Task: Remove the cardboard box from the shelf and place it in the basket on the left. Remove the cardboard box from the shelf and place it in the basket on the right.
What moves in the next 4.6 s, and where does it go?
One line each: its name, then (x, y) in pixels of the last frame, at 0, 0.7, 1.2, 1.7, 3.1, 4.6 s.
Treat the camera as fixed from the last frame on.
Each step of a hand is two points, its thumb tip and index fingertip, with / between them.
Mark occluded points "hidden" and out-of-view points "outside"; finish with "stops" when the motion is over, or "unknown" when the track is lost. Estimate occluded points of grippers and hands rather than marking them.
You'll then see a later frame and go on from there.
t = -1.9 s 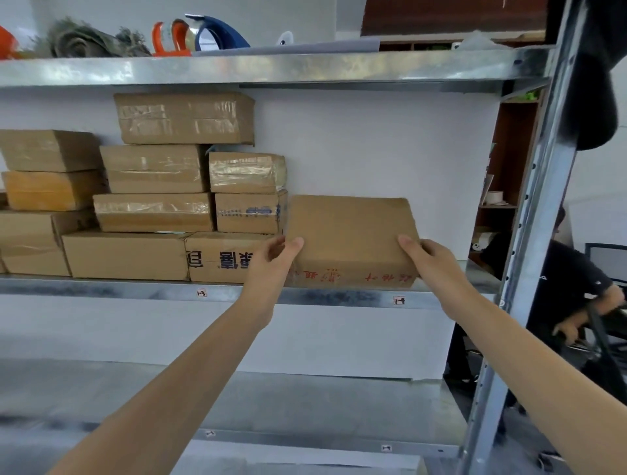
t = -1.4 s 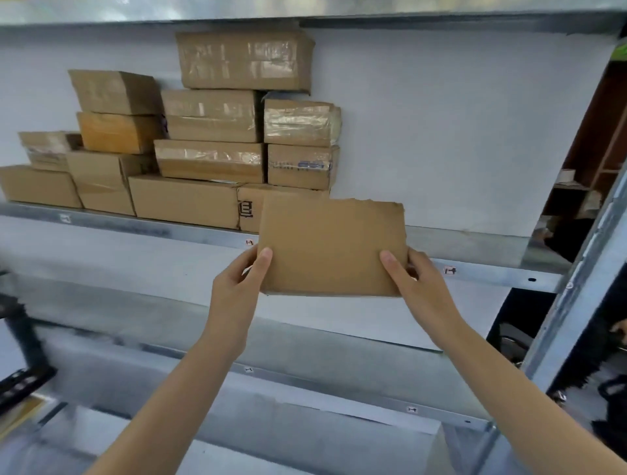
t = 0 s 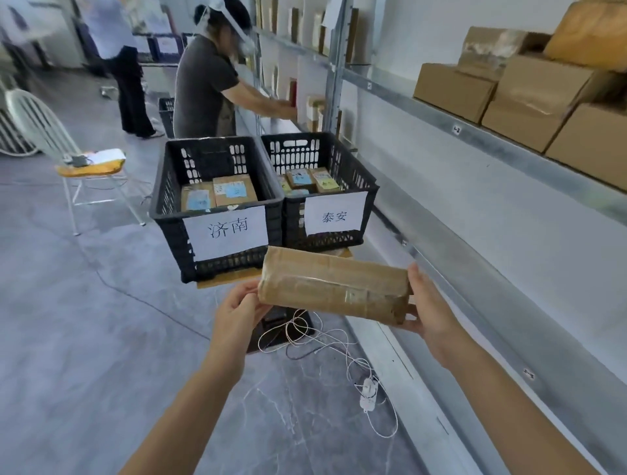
flat cardboard box with yellow note: (335, 286) (225, 232) (223, 178) (231, 136) (209, 219) (204, 184)
left hand: (260, 297)/(272, 287) (181, 238)/(195, 245) (189, 198)/(194, 203) (191, 152)/(194, 157) (183, 170)/(184, 171) (258, 126)/(261, 119)
right hand: (411, 263)/(393, 274) (289, 245)/(298, 246) (272, 181)/(281, 200) (264, 147)/(260, 155) (234, 216)/(239, 220) (282, 135)/(286, 128)

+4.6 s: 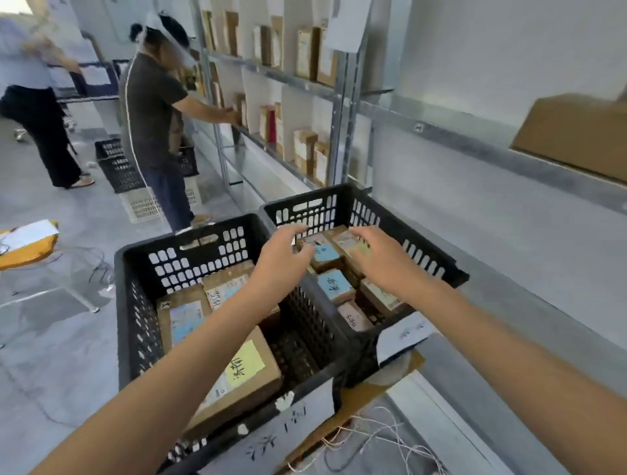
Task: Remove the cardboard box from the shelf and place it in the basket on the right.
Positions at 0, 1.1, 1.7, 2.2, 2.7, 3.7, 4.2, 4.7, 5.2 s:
small taped cardboard box with green note: hidden hidden hidden hidden hidden hidden outside outside (600, 454)

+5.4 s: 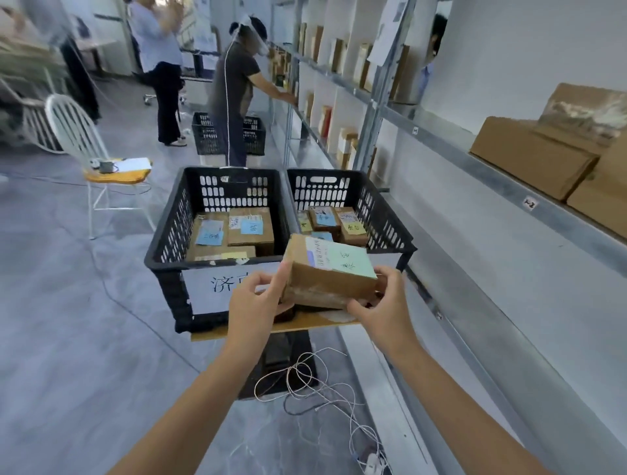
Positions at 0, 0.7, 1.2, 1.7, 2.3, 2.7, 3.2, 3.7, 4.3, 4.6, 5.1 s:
small taped cardboard box with green note: (330, 271) (284, 223) (353, 191) (368, 205) (358, 238) (348, 252) (346, 260) (347, 266) stops
left hand: (286, 263)/(286, 286) (253, 221)/(246, 240) (324, 186)/(318, 202) (334, 191)/(335, 197) (335, 193)/(334, 198) (333, 192)/(333, 197) (330, 193)/(331, 197) (333, 193)/(334, 198) (339, 203)/(338, 206) (347, 210)/(343, 209) (400, 212)/(402, 202)
right hand: (347, 301)/(369, 270) (312, 213)/(316, 217) (370, 187)/(361, 198) (380, 203)/(376, 213) (359, 239)/(363, 246) (353, 259)/(352, 264) (351, 256)/(352, 264) (341, 258)/(348, 267) (348, 240)/(356, 242) (367, 208)/(369, 207) (433, 217)/(438, 213)

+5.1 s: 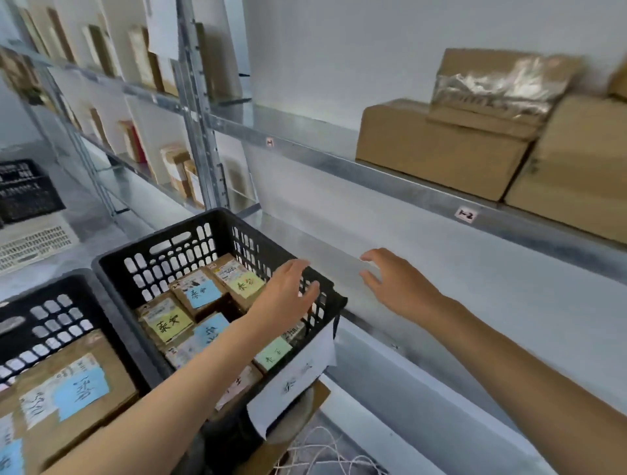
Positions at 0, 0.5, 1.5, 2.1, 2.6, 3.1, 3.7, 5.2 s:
left hand: (319, 281)/(309, 258) outside/(616, 367) unknown
right hand: (362, 269)/(361, 256) outside unknown

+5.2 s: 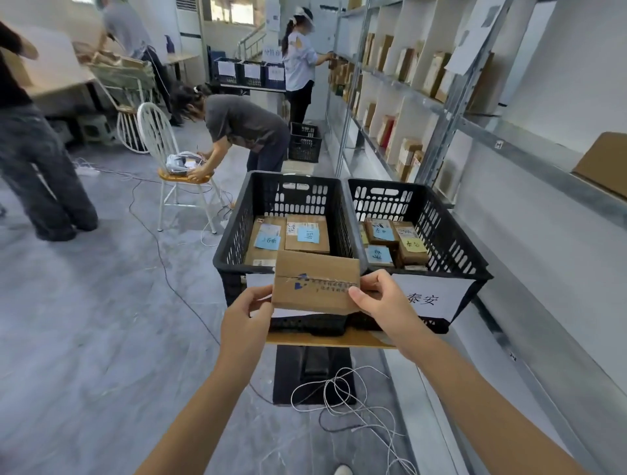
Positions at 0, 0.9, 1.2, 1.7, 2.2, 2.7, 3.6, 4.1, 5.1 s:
small cardboard box with blue print and blue note: (315, 283) (362, 197) (371, 195) (391, 181) (404, 203) (386, 262) (375, 275) (375, 275) hidden
left hand: (269, 301)/(280, 286) (336, 183)/(338, 197) (347, 185)/(344, 199) (378, 188)/(367, 186) (380, 198)/(380, 200) (377, 197)/(377, 198) (384, 213)/(385, 207) (410, 224)/(410, 214) outside
right hand: (350, 288)/(355, 287) (380, 222)/(391, 211) (391, 217)/(398, 207) (409, 186)/(415, 183) (413, 209)/(421, 203) (398, 260)/(392, 250) (407, 216)/(403, 217) (426, 235)/(431, 223) outside

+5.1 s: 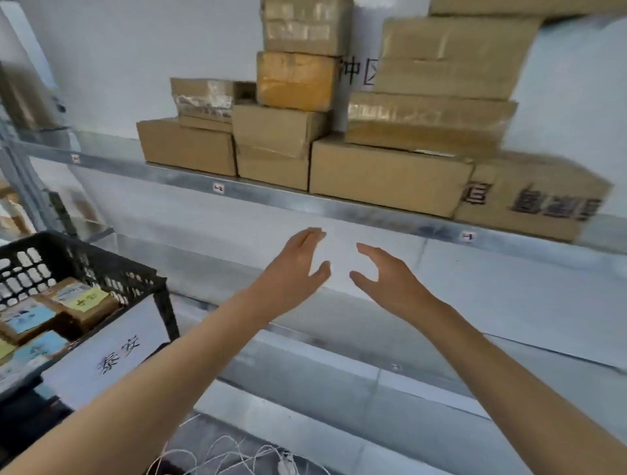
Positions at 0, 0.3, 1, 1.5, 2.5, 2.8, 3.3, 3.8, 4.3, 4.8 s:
cardboard box with large black Chinese characters: (534, 196) (534, 196) (538, 192) (540, 192) (599, 209) outside (508, 271) (298, 277) (230, 258) (199, 268)
left hand: (328, 260)/(324, 229) (452, 243)/(451, 210) (497, 205)/(478, 173) (500, 195)/(482, 166) (548, 170)/(528, 196) (573, 170)/(552, 181) (434, 260)/(433, 266) (238, 289)/(243, 276) (152, 304)/(167, 274) (122, 297)/(140, 286)
right hand: (350, 270)/(358, 242) (514, 258)/(518, 226) (581, 203)/(592, 192) (595, 206)/(613, 189) outside outside (578, 277)/(565, 278) (335, 286)/(342, 271) (290, 242)/(276, 257) (249, 259)/(249, 253)

